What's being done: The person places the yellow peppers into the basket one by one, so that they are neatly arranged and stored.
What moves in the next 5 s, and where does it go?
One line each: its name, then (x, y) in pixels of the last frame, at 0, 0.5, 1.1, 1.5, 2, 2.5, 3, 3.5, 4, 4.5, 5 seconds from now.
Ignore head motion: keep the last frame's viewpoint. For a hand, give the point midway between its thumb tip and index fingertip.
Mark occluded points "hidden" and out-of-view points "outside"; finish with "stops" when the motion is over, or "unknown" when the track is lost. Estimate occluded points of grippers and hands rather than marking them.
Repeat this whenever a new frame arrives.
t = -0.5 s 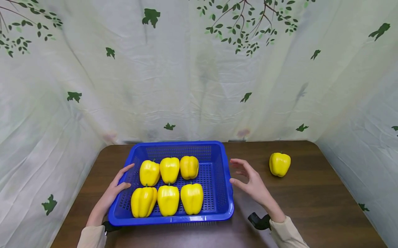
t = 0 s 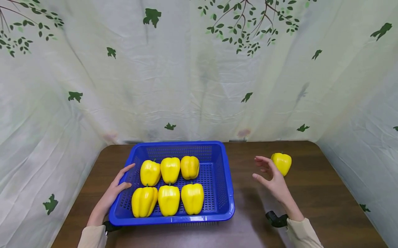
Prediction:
yellow bell pepper: (281, 164) (281, 164) (281, 164) (280, 163) (280, 163) (278, 163) (267, 161) (252, 158) (236, 158) (217, 166) (210, 167)
right hand: (250, 165) (272, 162) (275, 160) (275, 161) (273, 163) (271, 163) (262, 162) (248, 159) (232, 159) (214, 167) (205, 168)

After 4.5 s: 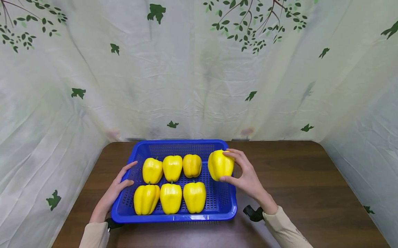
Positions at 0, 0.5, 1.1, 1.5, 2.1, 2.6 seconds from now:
yellow bell pepper: (221, 165) (214, 167) (211, 171) (210, 173) (210, 175) (210, 178)
right hand: (217, 166) (208, 167) (202, 172) (201, 174) stops

